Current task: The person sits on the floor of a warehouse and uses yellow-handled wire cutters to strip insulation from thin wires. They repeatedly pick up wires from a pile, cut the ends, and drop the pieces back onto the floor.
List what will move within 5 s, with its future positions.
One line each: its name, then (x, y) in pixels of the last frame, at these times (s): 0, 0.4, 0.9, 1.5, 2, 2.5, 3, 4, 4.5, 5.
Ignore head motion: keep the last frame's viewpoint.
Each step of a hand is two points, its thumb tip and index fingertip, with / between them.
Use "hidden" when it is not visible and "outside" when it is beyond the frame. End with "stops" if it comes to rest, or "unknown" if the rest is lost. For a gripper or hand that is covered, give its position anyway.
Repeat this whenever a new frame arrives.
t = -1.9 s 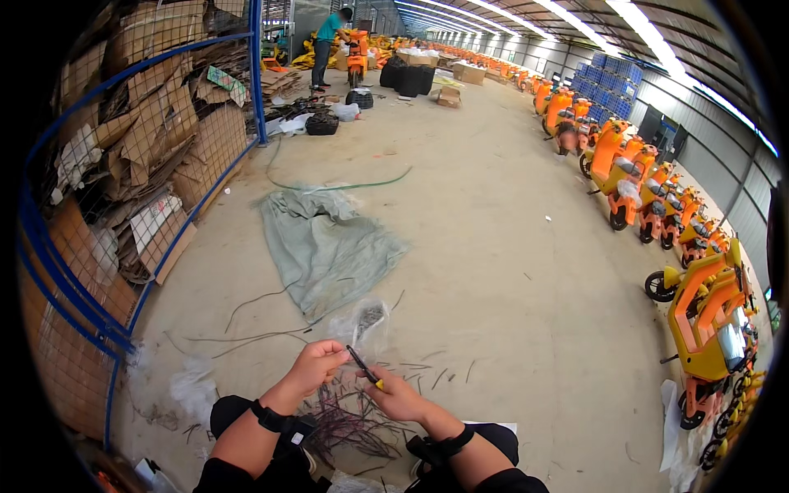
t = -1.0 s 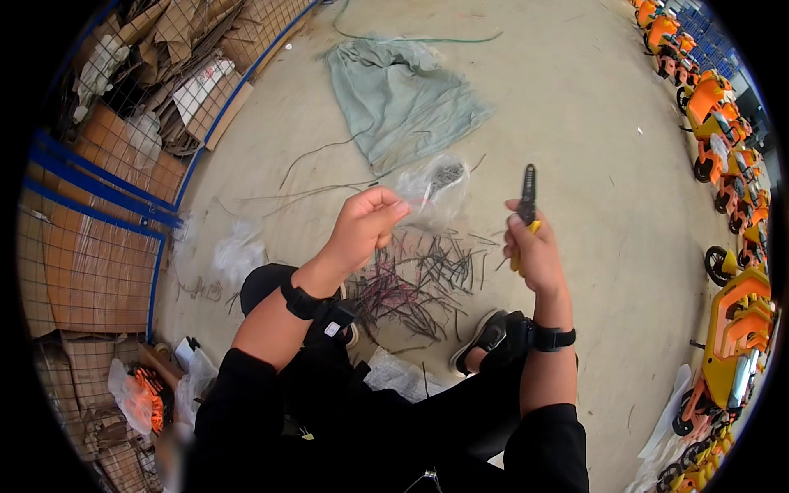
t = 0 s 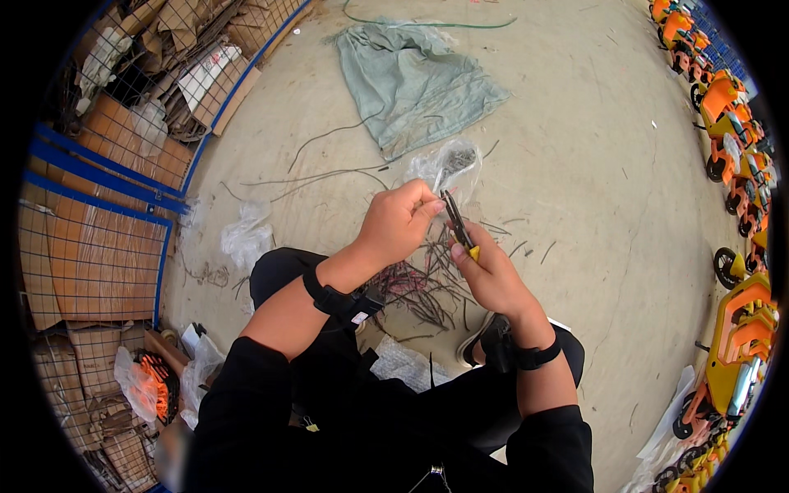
yellow-handled wire strippers: (464, 237) (463, 236) (478, 224) (462, 236) stops
right hand: (457, 248)/(453, 226) (457, 249)/(456, 226) (470, 236)/(473, 220) (455, 252)/(446, 230) (457, 251)/(452, 227) (457, 255)/(460, 229) (457, 252)/(454, 234) (455, 252)/(443, 233) stops

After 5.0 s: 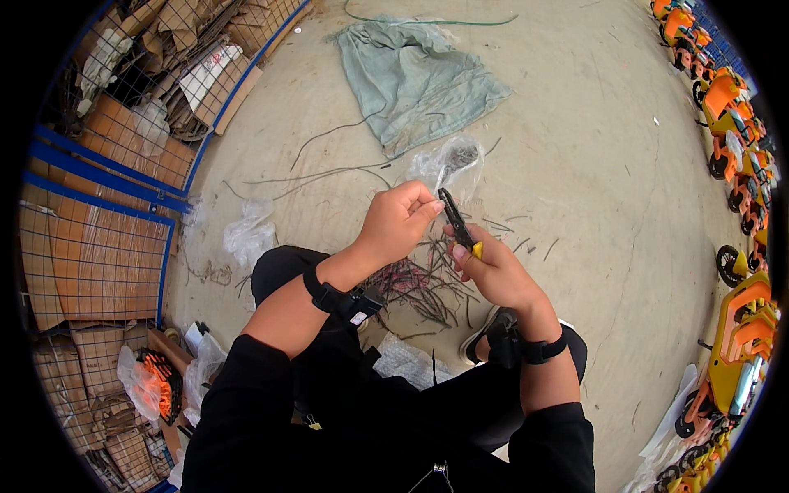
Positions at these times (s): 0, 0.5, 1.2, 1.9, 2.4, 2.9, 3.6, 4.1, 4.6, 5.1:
yellow-handled wire strippers: (464, 235) (463, 230) (463, 220) (473, 211) (537, 199) (503, 204) (476, 219) (482, 219) (477, 222) (504, 230)
thin wire: (443, 202) (443, 201) (441, 197) (447, 195) (444, 205) (440, 189) (454, 194) (459, 196) (456, 208) (456, 207)
left hand: (438, 205)/(432, 211) (437, 205)/(431, 210) (437, 198)/(432, 205) (440, 194)/(436, 202) (434, 198)/(433, 207) (424, 183)/(429, 190) (449, 194)/(449, 195) (453, 197)/(453, 199) (455, 209)/(451, 210) (451, 208)/(448, 210)
right hand: (455, 251)/(447, 234) (455, 247)/(447, 231) (456, 236)/(452, 229) (469, 223)/(469, 216) (527, 206)/(530, 200) (499, 215)/(506, 194) (482, 238)/(480, 208) (482, 232)/(483, 208) (476, 236)/(479, 212) (498, 240)/(504, 228)

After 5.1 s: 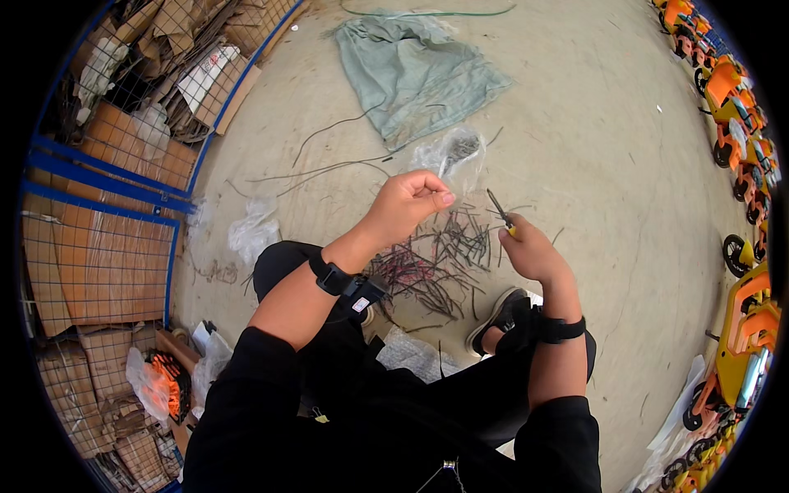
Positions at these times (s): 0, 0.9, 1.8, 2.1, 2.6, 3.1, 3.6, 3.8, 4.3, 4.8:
yellow-handled wire strippers: (507, 219) (499, 201) (493, 144) (500, 149) (467, 263) (449, 226) (536, 184) (546, 185) (561, 188) (592, 199)
thin wire: (455, 197) (467, 226) (376, 186) (380, 183) (399, 130) (421, 230) (458, 228) (452, 223) (427, 187) (387, 141)
left hand: (450, 198)/(447, 201) (464, 227)/(458, 229) (364, 188)/(372, 190) (371, 178)/(382, 184) (388, 133)/(410, 140) (393, 135)/(413, 136) (448, 232)/(455, 236) (444, 225)/(450, 229) (415, 190)/(424, 196) (373, 144)/(385, 148)
right hand: (500, 229)/(507, 218) (473, 212)/(476, 195) (480, 153)/(485, 147) (487, 154)/(489, 152) (444, 270)/(445, 245) (425, 248)/(423, 228) (517, 182)/(515, 164) (529, 181)/(526, 164) (547, 189)/(542, 172) (583, 194)/(584, 178)

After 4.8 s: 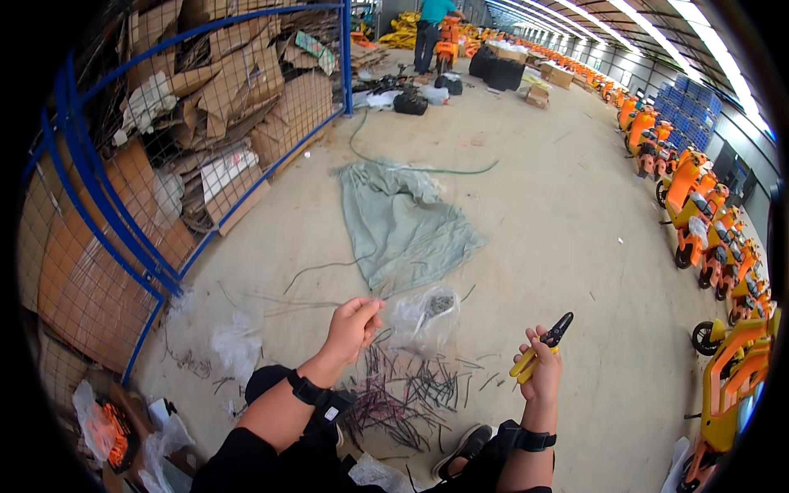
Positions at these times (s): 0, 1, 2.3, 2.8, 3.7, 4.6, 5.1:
yellow-handled wire strippers: (544, 344) (507, 343) (569, 348) (563, 348) (450, 375) (426, 383) (426, 383)
thin wire: (385, 301) (410, 391) (395, 374) (371, 341) (403, 335) (412, 356) (414, 354)
left hand: (374, 302)/(382, 306) (406, 393)/(403, 395) (386, 369)/(385, 374) (358, 338)/(359, 345) (396, 333)/(401, 340) (409, 357)/(408, 361) (410, 355)/(407, 361)
right hand: (535, 342)/(537, 329) (489, 342)/(495, 331) (557, 345)/(564, 335) (553, 350)/(559, 341) (446, 378)/(434, 369) (419, 389)/(412, 379) (418, 392)/(413, 380)

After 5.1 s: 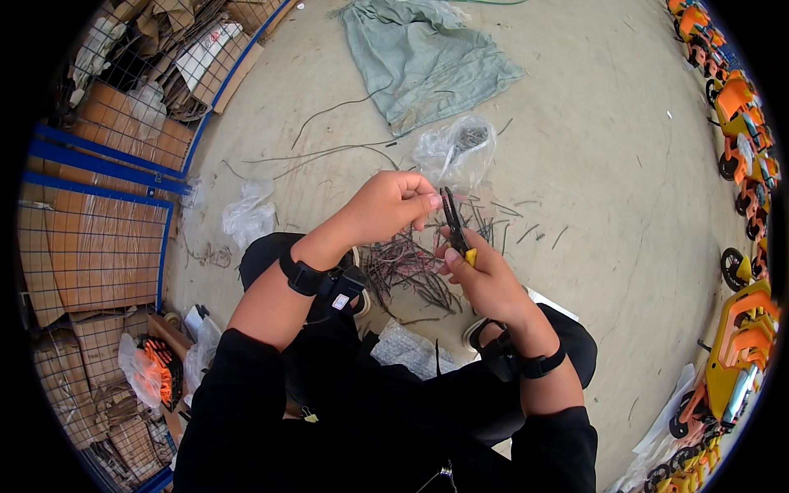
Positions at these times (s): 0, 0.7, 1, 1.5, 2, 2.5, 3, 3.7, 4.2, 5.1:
yellow-handled wire strippers: (459, 240) (463, 237) (461, 237) (460, 237) (464, 240) (535, 220) (470, 235) (465, 242) (465, 243) (474, 246)
left hand: (436, 200)/(433, 209) (437, 202)/(435, 209) (437, 203)/(435, 210) (437, 204)/(436, 210) (437, 209)/(435, 216) (418, 183)/(424, 194) (434, 189)/(438, 200) (438, 208)/(437, 216) (441, 212)/(438, 220) (443, 210)/(447, 219)
right hand: (447, 253)/(442, 234) (452, 249)/(450, 234) (450, 249)/(444, 231) (449, 250)/(443, 235) (457, 251)/(463, 226) (528, 220)/(517, 210) (466, 246)/(454, 231) (457, 253)/(449, 239) (455, 261)/(457, 242) (458, 269)/(449, 252)

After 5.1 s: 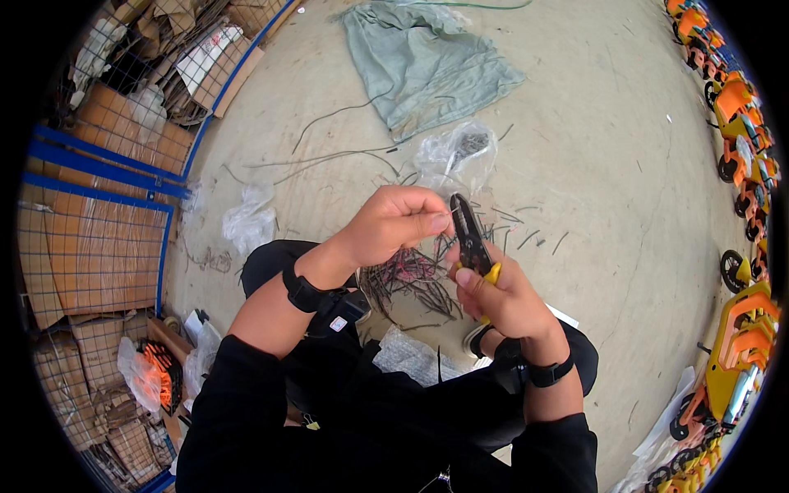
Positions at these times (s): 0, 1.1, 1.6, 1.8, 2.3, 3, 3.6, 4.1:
yellow-handled wire strippers: (475, 255) (587, 220) (565, 226) (537, 256) (504, 217) (525, 227) (453, 254) (463, 250)
thin wire: (451, 217) (424, 210) (342, 147) (311, 130) (463, 247) (465, 238) (439, 256) (451, 255)
left hand: (444, 220)/(448, 229) (401, 221)/(403, 232) (330, 146)/(345, 157) (296, 129)/(311, 132) (457, 258)/(455, 257) (457, 243)/(463, 244) (444, 254)/(448, 250) (445, 265)/(451, 259)
right hand: (459, 278)/(450, 261) (575, 216)/(572, 210) (556, 237)/(557, 226) (533, 271)/(531, 262) (483, 216)/(485, 199) (517, 241)/(506, 205) (464, 268)/(460, 235) (453, 269)/(464, 233)

